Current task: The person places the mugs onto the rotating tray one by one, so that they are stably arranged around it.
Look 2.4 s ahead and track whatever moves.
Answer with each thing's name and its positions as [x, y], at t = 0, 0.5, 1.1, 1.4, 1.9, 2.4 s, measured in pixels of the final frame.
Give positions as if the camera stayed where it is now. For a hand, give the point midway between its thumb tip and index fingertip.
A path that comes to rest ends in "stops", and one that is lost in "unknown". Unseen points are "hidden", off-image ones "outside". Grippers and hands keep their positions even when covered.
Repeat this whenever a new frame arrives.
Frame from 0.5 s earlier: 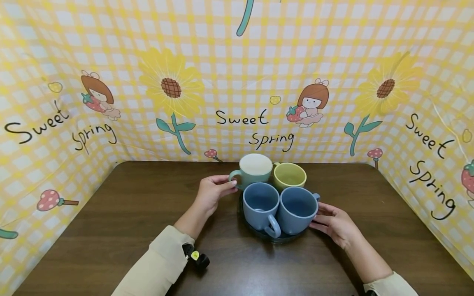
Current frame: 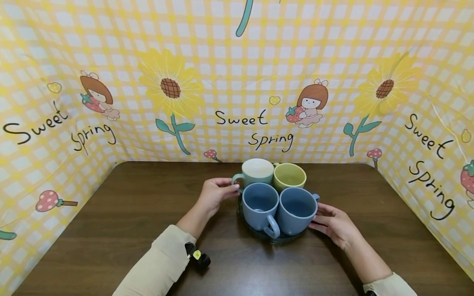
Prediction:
left hand: [231, 183] [232, 189] [231, 193] [227, 195] [211, 196] [197, 198]
right hand: [303, 208] [302, 208] [303, 209] [304, 208] [310, 207] [320, 204]

